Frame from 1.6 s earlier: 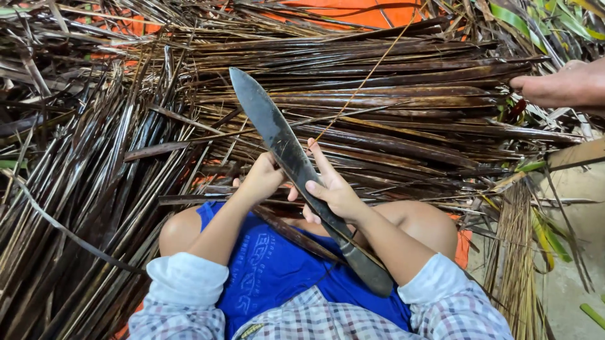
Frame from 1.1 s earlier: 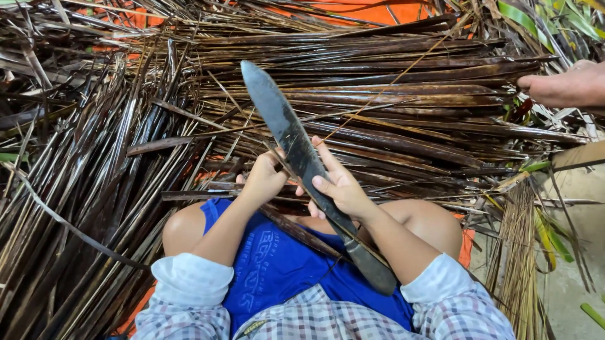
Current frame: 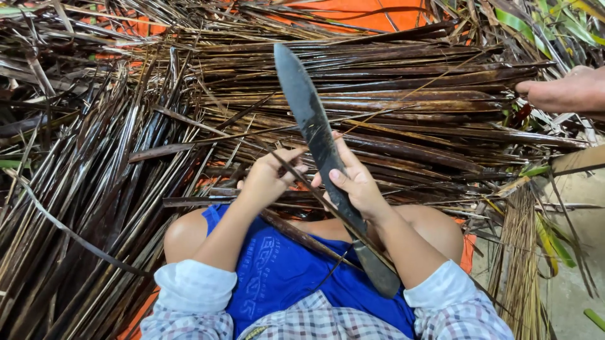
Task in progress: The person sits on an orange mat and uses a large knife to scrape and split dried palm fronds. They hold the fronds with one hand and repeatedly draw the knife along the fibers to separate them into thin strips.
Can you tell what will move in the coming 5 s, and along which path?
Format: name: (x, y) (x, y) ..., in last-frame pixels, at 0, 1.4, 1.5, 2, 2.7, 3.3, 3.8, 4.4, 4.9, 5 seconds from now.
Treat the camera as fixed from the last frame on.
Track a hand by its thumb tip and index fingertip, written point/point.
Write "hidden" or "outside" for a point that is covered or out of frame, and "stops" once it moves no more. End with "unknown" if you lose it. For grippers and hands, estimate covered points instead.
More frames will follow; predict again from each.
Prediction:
large dark knife: (331, 168) (354, 151) (360, 147) (368, 142) (354, 149) (349, 152) (358, 147) (366, 145) stops
thin palm frond rib: (340, 135) (309, 143) (310, 142) (303, 132) (312, 143) (306, 143) (303, 144) (297, 143) (279, 155) (278, 156)
left hand: (305, 170)/(306, 152) (261, 160)/(265, 157) (254, 159)/(258, 156) (240, 154)/(248, 147) (261, 158)/(267, 159) (257, 156)/(264, 156) (246, 156)/(254, 156) (233, 156)/(241, 156) (209, 174)/(218, 174) (207, 178)/(216, 177)
right hand: (332, 171)/(336, 131) (355, 159)/(364, 120) (361, 156)/(370, 118) (370, 154)/(382, 115) (355, 164)/(368, 121) (350, 166)/(362, 121) (360, 161)/(371, 119) (367, 158)/(380, 116) stops

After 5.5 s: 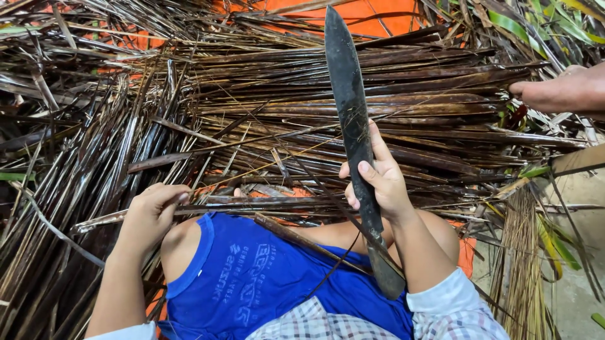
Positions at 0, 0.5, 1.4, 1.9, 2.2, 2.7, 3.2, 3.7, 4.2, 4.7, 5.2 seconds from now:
large dark knife: (358, 152) (340, 165) (348, 159) (352, 156) (354, 156) (353, 156) (354, 156) (374, 145) (377, 143) (332, 168) (338, 164)
thin palm frond rib: (255, 169) (258, 169) (248, 172) (239, 173) (234, 176) (224, 178) (210, 182) (187, 191) (172, 195) (238, 172) (232, 174)
left hand: (181, 196)/(191, 193) (192, 193)/(202, 192) (165, 206)/(175, 198) (145, 216)/(151, 207) (131, 220)/(142, 212) (113, 222)/(121, 217) (94, 228)/(101, 222) (62, 242)/(69, 237) (92, 238)/(100, 225) (142, 209)/(153, 203) (132, 212)/(145, 203)
right hand: (361, 164)/(372, 121) (344, 178)/(352, 132) (351, 172)/(359, 128) (354, 170)/(362, 125) (356, 168)/(365, 125) (356, 168)/(365, 124) (357, 167)/(366, 124) (374, 158)/(388, 115) (377, 157)/(393, 113) (338, 183)/(331, 152) (344, 180)/(346, 134)

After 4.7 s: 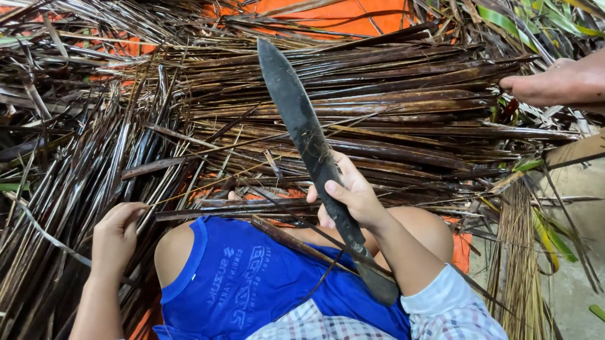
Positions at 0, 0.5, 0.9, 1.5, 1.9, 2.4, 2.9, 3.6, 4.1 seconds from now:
large dark knife: (321, 169) (328, 165) (344, 155) (339, 158) (336, 159) (330, 161) (369, 141) (322, 172) (314, 179)
thin palm frond rib: (232, 176) (226, 177) (211, 181) (201, 185) (195, 189) (191, 190) (116, 219) (128, 161) (268, 169)
left hand: (136, 215)/(146, 209) (126, 218)/(139, 209) (98, 229)/(112, 214) (83, 238)/(96, 219) (78, 237)/(91, 223) (71, 237)/(82, 224) (25, 252)/(34, 248) (105, 173)/(109, 173) (265, 174)/(267, 173)
right hand: (328, 184)/(321, 153) (333, 181)/(335, 134) (346, 172)/(352, 125) (341, 174)/(347, 126) (338, 172)/(344, 127) (333, 174)/(339, 129) (367, 152)/(384, 110) (324, 184)/(318, 150) (316, 185)/(312, 147)

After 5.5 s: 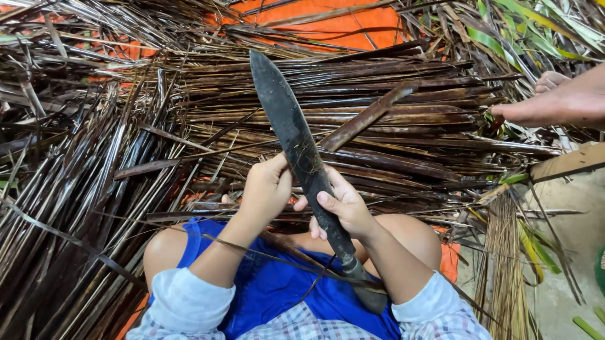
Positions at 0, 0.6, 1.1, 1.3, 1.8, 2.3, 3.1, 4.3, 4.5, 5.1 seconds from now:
large dark knife: (311, 178) (322, 172) (295, 182) (288, 193) (297, 186) (374, 148) (311, 176) (321, 173) (360, 154) (310, 220)
thin palm frond rib: (279, 164) (263, 157) (260, 167) (265, 174) (264, 172) (244, 176) (254, 179) (252, 187) (234, 189) (206, 190)
left hand: (285, 170)/(301, 172) (252, 172)/(268, 155) (257, 171)/(269, 172) (259, 178)/(269, 189) (262, 172)/(271, 182) (236, 182)/(247, 182) (245, 187)/(253, 181) (241, 195)/(250, 188) (226, 197)/(232, 191) (212, 194)/(218, 193)
right hand: (318, 196)/(312, 162) (328, 183)/(319, 165) (306, 202)/(298, 189) (298, 210)/(284, 194) (307, 205)/(293, 187) (370, 158)/(367, 147) (319, 197)/(308, 181) (328, 191)/(317, 177) (356, 158)/(352, 148) (296, 200)/(295, 189)

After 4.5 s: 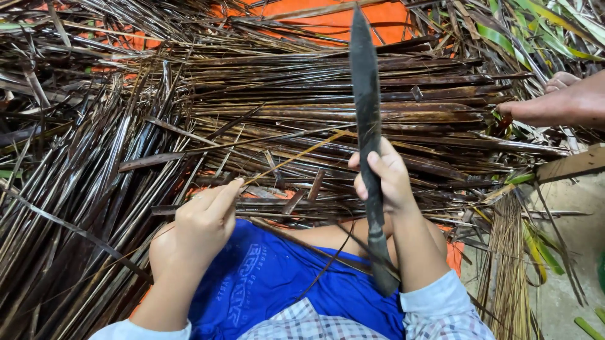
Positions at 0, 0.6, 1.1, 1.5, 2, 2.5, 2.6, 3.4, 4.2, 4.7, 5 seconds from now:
large dark knife: (371, 151) (316, 216) (308, 219) (308, 215) (305, 213) (300, 214) (296, 214) (293, 213) (294, 217) stops
thin palm frond rib: (244, 184) (213, 184) (295, 191) (443, 204) hidden hidden hidden hidden hidden hidden hidden
left hand: (236, 191)/(242, 185) (220, 188)/(226, 187) (264, 158)/(268, 159) (263, 149)/(274, 149) (224, 147)/(236, 135) (262, 138)/(273, 138) (248, 135)/(265, 140) (258, 144)/(276, 152) (296, 175)/(294, 142) (278, 157)/(278, 154) (280, 171)/(280, 156)
right hand: (366, 155)/(363, 145) (303, 196)/(301, 185) (311, 188)/(307, 162) (444, 220)/(435, 198) outside/(584, 224) (530, 160)/(499, 147) (431, 179)/(443, 190) (363, 147)/(367, 138) (299, 148)/(297, 150) (346, 138)/(346, 120) (365, 140)/(367, 122)

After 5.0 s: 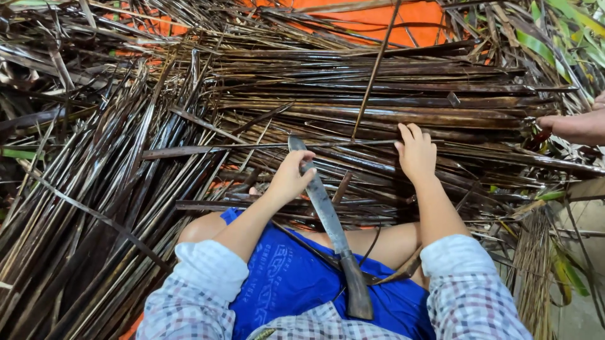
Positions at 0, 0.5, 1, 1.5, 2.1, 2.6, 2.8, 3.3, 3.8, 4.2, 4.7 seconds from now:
large dark knife: (330, 221) (330, 223) (329, 224) (327, 225) (327, 225) (327, 225) (328, 227) (350, 228) (370, 177) (360, 197) (346, 208)
long brown palm frond: hidden hidden (379, 136) (455, 54) (351, 73) (284, 122) (281, 122) (264, 111) (284, 112) (291, 109) (327, 105)
left hand: (314, 173)/(314, 157) (313, 178)/(318, 172) (313, 173)/(319, 170) (325, 168)/(326, 149) (323, 170)/(325, 151) (298, 154)/(294, 154) (294, 158)/(296, 161) (267, 142)/(264, 134) (281, 146)/(287, 144) (297, 147)/(297, 142) (308, 161)/(308, 143)
right hand: (398, 145)/(401, 127) (403, 137)/(406, 130) (407, 146)/(412, 134) (550, 79)/(549, 65) (356, 94)/(368, 82) (335, 176)/(336, 184) (321, 209)/(318, 213) (345, 221)/(339, 211) (375, 198)/(368, 181) (357, 197)/(356, 171) (344, 206)/(332, 194)

